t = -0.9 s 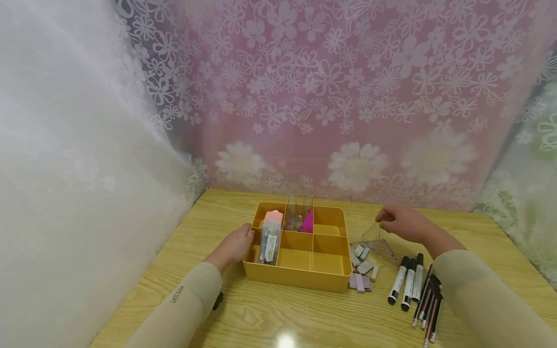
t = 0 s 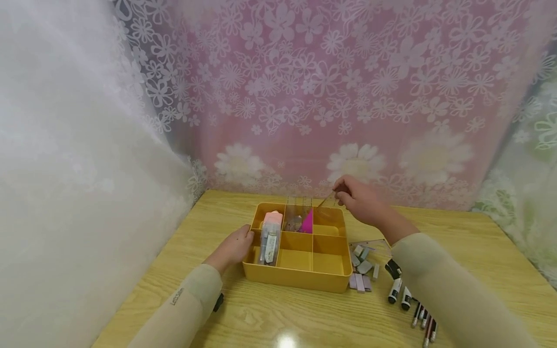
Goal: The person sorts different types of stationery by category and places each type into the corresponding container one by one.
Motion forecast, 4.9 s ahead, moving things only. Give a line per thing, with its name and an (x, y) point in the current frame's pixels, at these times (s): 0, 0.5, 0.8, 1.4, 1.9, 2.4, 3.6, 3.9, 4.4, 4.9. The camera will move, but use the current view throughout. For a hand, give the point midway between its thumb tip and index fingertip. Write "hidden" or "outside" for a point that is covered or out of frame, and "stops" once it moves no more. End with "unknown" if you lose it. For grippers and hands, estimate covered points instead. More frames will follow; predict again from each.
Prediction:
clear plastic set square: (327, 200) (301, 210) (296, 222) stops
right hand: (340, 192) (311, 203) (310, 204) (333, 212) (363, 229) (381, 243) (384, 244) (385, 244) (384, 242) (380, 235)

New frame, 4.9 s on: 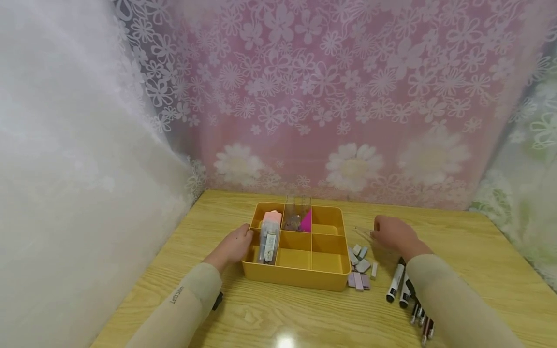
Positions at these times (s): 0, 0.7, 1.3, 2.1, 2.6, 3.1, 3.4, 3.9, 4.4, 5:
translucent purple set square: (366, 235) (361, 207) (348, 192) (307, 206) (303, 222) stops
right hand: (379, 235) (370, 203) (356, 180) (316, 195) (319, 196) (338, 198) (353, 204) (378, 229) (399, 252) (393, 259)

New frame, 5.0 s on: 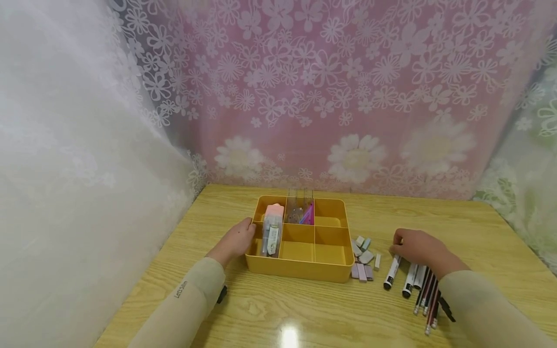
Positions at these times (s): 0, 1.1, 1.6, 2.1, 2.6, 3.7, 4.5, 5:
white marker with black cap: (393, 269) (375, 230) (345, 200) (325, 203) (317, 208) stops
right hand: (397, 249) (373, 202) (347, 175) (328, 186) (324, 191) (394, 216) (410, 247) (402, 244)

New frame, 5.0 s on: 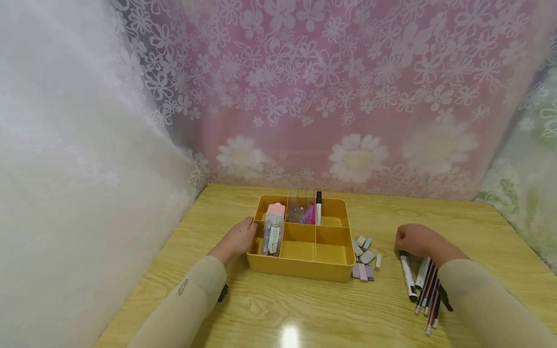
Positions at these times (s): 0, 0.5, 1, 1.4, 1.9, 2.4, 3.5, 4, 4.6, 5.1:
white marker with black cap: (407, 276) (387, 248) (361, 214) (342, 199) (328, 208) stops
white marker with black cap: (422, 273) (422, 273) (422, 273) (422, 273) (422, 273) (422, 273) (422, 273) (416, 269) (391, 234) (361, 208)
right hand: (403, 244) (380, 218) (362, 185) (351, 173) (341, 191) (352, 193) (430, 239) (421, 246) (390, 210) (364, 185)

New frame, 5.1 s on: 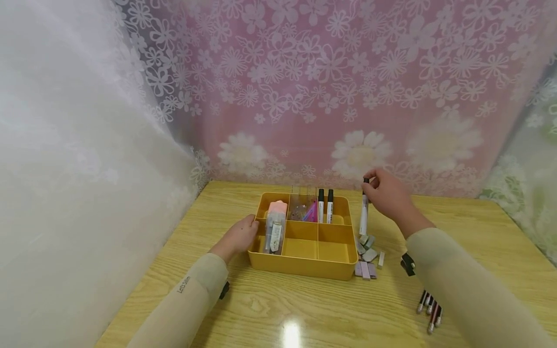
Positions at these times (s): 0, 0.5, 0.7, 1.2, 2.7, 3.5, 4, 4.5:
white marker with black cap: (365, 206) (349, 193) (346, 201) (333, 201) stops
dark pencil with eraser tip: (428, 284) (428, 284) (428, 284) (428, 284) (428, 284) (422, 287) (415, 287) (406, 285)
right hand: (368, 182) (358, 172) (353, 179) (351, 188) (435, 240) (426, 258) (426, 261) (411, 256)

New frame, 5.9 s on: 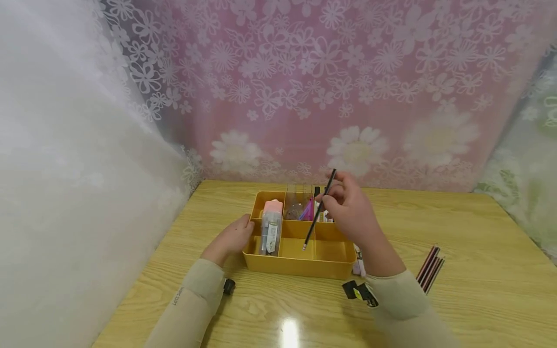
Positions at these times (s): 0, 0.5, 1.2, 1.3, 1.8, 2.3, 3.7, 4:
dark pencil with eraser tip: (319, 209) (293, 225) (287, 227) stops
dark striped pencil with eraser tip: (435, 276) (435, 276) (435, 276) (435, 276) (435, 276) (435, 276) (431, 284) (401, 263)
right hand: (330, 186) (300, 203) (316, 205) (330, 205) (397, 224) (449, 261) (433, 250) (411, 231)

